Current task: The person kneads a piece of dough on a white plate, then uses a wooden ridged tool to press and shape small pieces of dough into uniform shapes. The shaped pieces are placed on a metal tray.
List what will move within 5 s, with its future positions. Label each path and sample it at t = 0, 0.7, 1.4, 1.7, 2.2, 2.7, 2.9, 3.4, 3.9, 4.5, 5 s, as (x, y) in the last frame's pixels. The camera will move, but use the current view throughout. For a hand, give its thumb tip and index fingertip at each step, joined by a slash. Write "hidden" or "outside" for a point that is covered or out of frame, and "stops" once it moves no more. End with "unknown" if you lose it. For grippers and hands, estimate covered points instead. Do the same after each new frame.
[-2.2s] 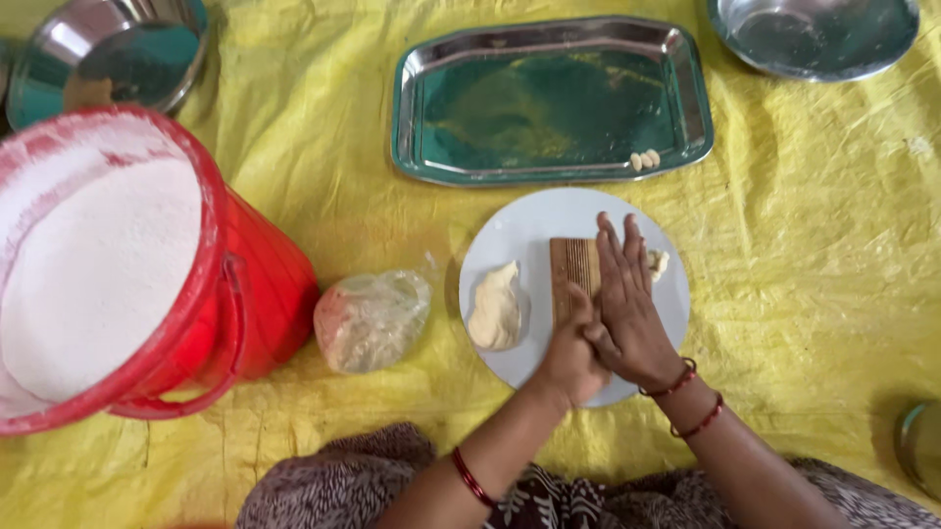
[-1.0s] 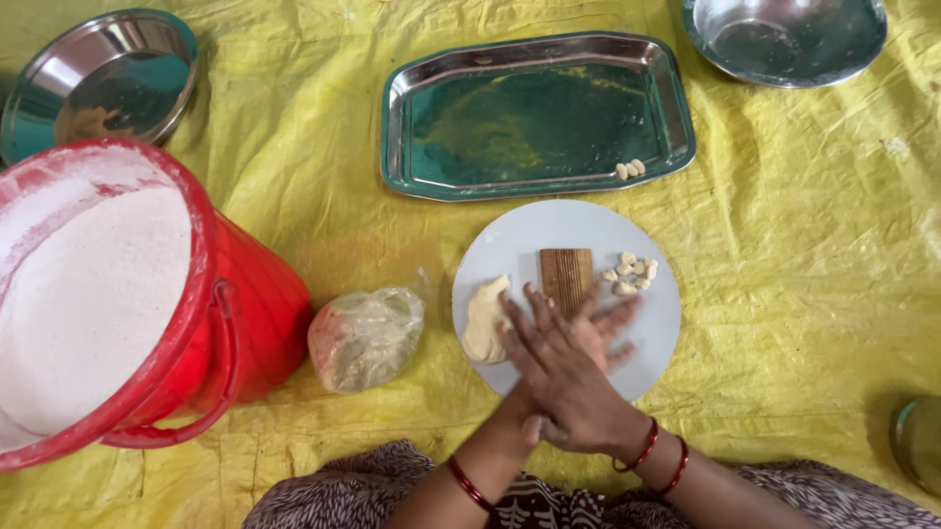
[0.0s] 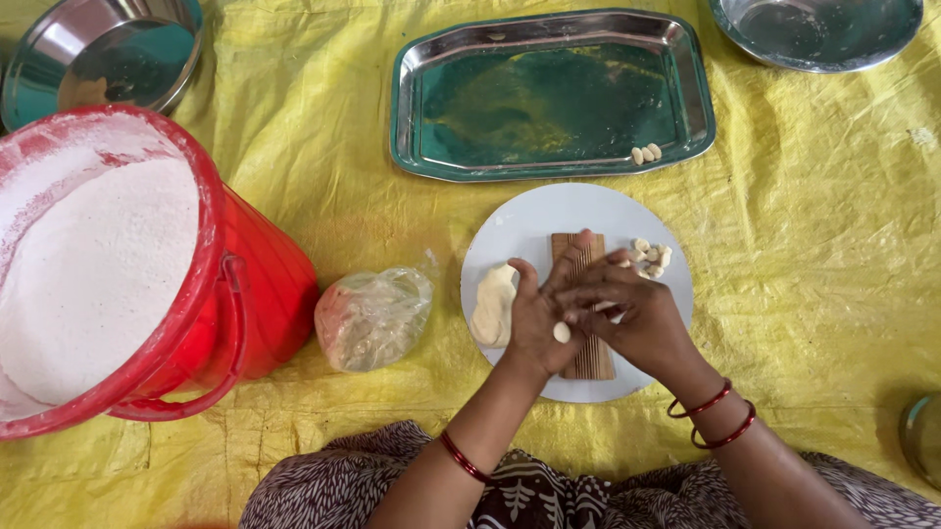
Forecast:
small oval dough piece: (562, 332) (591, 274) (583, 251) (578, 241) (661, 130) (661, 141) (677, 160) stops
left hand: (508, 255)/(587, 242) (588, 328)/(567, 263) (580, 324)/(562, 269) (587, 339)/(561, 272) (582, 341)/(558, 274) (584, 340)/(557, 267) (581, 334)/(558, 275) (592, 314)/(557, 250) (536, 324)/(512, 256) (217, 519)/(184, 469) (513, 279)/(506, 227)
right hand: (577, 322)/(568, 298) (594, 278)/(597, 266) (588, 243)/(597, 218) (591, 257)/(590, 247) (675, 147)/(684, 140) (678, 149)/(680, 147) (689, 130)/(688, 131) (701, 370)/(691, 361) (571, 436)/(549, 421) (611, 384)/(604, 377) (611, 339)/(608, 327)

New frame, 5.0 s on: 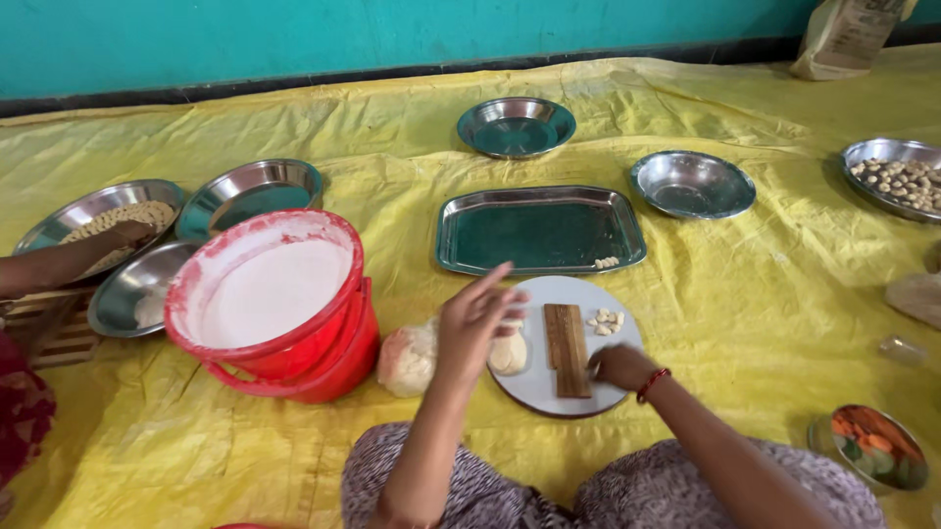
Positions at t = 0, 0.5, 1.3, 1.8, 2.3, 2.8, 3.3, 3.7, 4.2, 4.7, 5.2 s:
small oval dough piece: hidden hidden (580, 309) (559, 315) (537, 321) hidden hidden hidden hidden hidden (541, 347)
left hand: (507, 294)/(503, 263) (544, 301)/(545, 291) (542, 293)/(557, 289) (550, 313)/(558, 305) (540, 308)/(546, 270) (547, 301)/(589, 289) (536, 308)/(569, 287) (536, 304)/(570, 283) (539, 304)/(576, 284) (523, 300)/(594, 304) (496, 282)/(567, 266)
right hand: (591, 383)/(589, 374) (611, 346)/(616, 310) (589, 316)/(592, 304) (616, 303)/(614, 291) (630, 320)/(625, 309) (529, 338)/(523, 284) (526, 330)/(526, 272) (530, 329)/(533, 266) (520, 341)/(516, 279) (511, 364)/(497, 298) (564, 321)/(547, 292)

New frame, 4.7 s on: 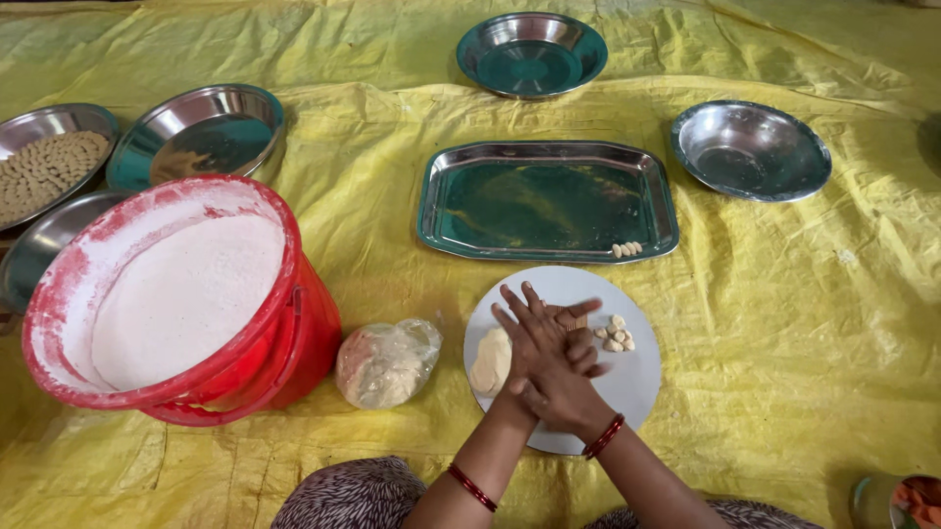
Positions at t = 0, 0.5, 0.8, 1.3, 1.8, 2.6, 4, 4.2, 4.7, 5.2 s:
small oval dough piece: hidden (538, 361) (542, 351) (587, 327) (566, 338) hidden (645, 243) stops
small dough lump: hidden hidden hidden hidden hidden hidden hidden (627, 337) (566, 339) (540, 336)
left hand: (522, 310)/(596, 319) (495, 290)/(570, 278) (481, 287)/(537, 269) (573, 390)/(559, 334) (562, 367)/(557, 335) (561, 386)/(551, 356) (561, 386)/(550, 359) (566, 365)/(555, 343) (538, 300)/(578, 298) (533, 298)/(537, 291)
right hand: (506, 379)/(496, 309) (565, 336)/(549, 304) (544, 359)/(545, 343) (585, 331)/(591, 324) (567, 340)/(577, 316) (622, 269)/(626, 266) (651, 293)/(648, 289) (630, 341)/(641, 330) (577, 342)/(587, 331) (603, 304)/(602, 301)

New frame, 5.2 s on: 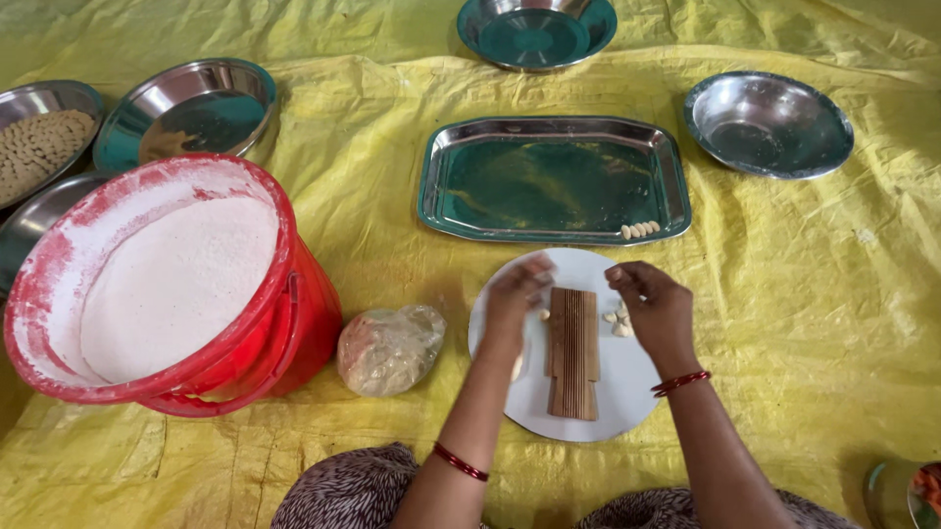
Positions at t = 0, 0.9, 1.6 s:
left hand: (538, 275)/(542, 267) (538, 272)/(577, 269) (555, 280)/(593, 263)
right hand: (611, 280)/(610, 277) (551, 318)/(549, 302) (527, 348)/(524, 282)

